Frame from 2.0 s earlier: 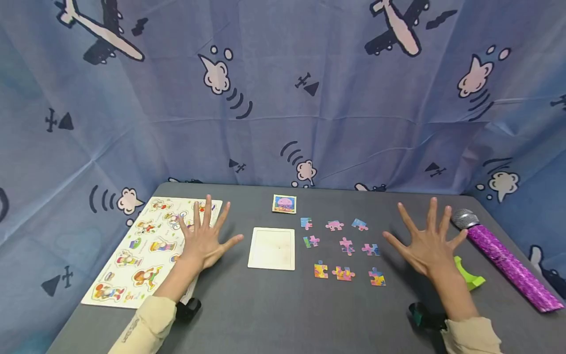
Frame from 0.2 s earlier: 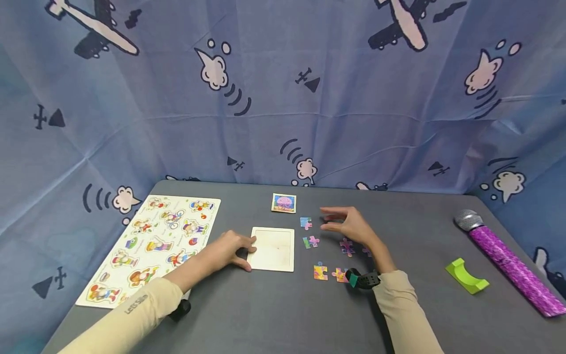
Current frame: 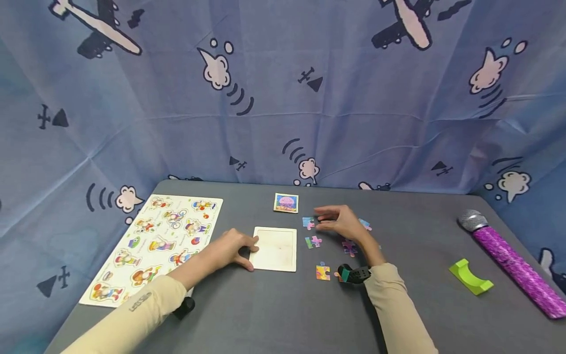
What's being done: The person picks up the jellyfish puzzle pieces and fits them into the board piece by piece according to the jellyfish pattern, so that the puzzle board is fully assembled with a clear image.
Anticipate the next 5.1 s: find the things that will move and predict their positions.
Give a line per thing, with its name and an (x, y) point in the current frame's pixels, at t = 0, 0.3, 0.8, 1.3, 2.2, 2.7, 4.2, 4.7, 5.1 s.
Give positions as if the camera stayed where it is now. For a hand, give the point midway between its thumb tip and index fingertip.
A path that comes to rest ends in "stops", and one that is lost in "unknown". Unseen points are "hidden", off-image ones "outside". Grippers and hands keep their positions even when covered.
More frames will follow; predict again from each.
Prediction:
blue and pink corner puzzle piece: (308, 222) (308, 222) (309, 223) (307, 229) (287, 235) (274, 235) (262, 235) stops
right hand: (325, 218) (322, 221) (324, 220) (323, 226) (303, 231) (290, 232) (276, 233) (300, 225) (332, 223)

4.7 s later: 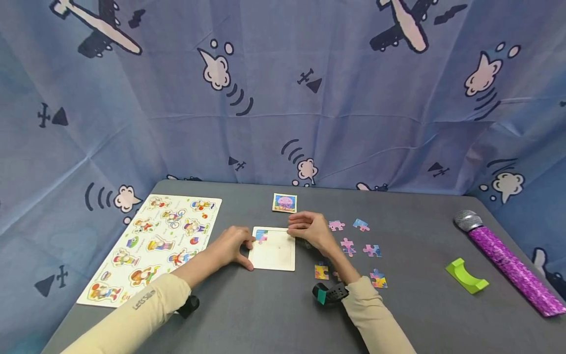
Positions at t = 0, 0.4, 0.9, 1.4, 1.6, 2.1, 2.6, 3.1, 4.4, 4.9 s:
pink edge puzzle piece: (336, 225) (335, 225) (335, 226) (334, 222) (333, 222) (323, 226) (310, 227) (296, 227) (278, 234) (274, 234)
right hand: (298, 225) (331, 223) (347, 223) (347, 221) (346, 221) (339, 225) (326, 226) (312, 227) (293, 231) (288, 233)

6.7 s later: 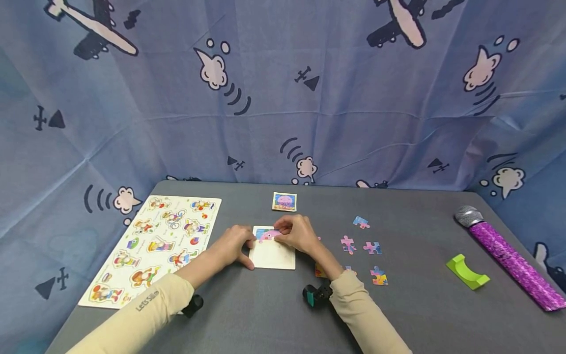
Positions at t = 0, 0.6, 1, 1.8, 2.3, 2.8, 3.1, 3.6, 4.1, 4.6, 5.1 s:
blue corner puzzle piece with pink tab: (361, 222) (361, 222) (361, 222) (361, 222) (358, 225) (357, 225) (354, 227) (341, 226) (327, 227) (312, 229) (298, 231)
right hand: (284, 233) (296, 225) (314, 219) (369, 212) (372, 222) (372, 222) (369, 224) (356, 223) (342, 224) (326, 227) (313, 228)

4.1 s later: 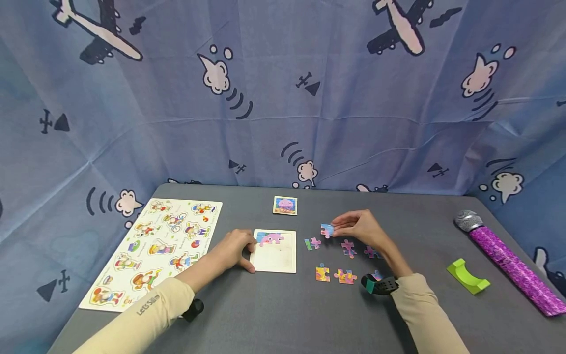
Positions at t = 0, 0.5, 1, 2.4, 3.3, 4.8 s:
blue corner puzzle piece with pink tab: (327, 230) (312, 232) (299, 234) (286, 238) stops
right hand: (342, 228) (327, 230) (313, 231) (298, 237) (299, 234) (330, 240)

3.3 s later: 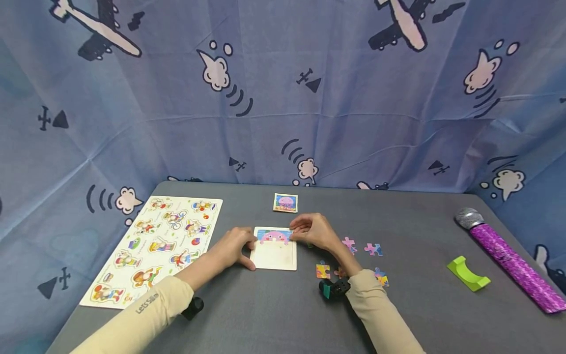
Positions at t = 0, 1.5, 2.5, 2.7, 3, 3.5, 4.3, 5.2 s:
green and pink puzzle piece: (313, 241) (313, 241) (314, 241) (314, 242) (316, 240) (313, 238) (293, 240) (270, 243)
right hand: (300, 232) (330, 237) (327, 239) (327, 239) (330, 239) (326, 238) (307, 238) (283, 243)

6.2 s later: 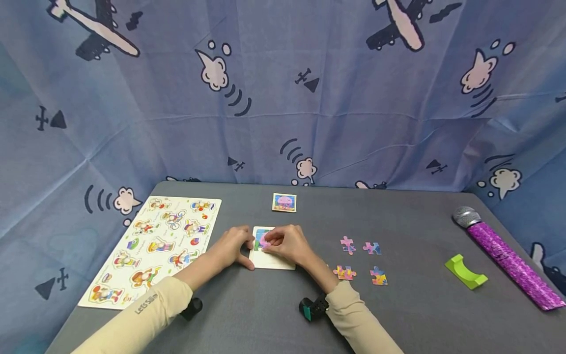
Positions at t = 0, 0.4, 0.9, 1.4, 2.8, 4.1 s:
pink cross-shaped puzzle piece: (348, 245) (348, 245) (348, 245) (348, 245) (346, 243) (304, 241)
right hand: (274, 244) (274, 241) (278, 239) (310, 234) (360, 243) (319, 241)

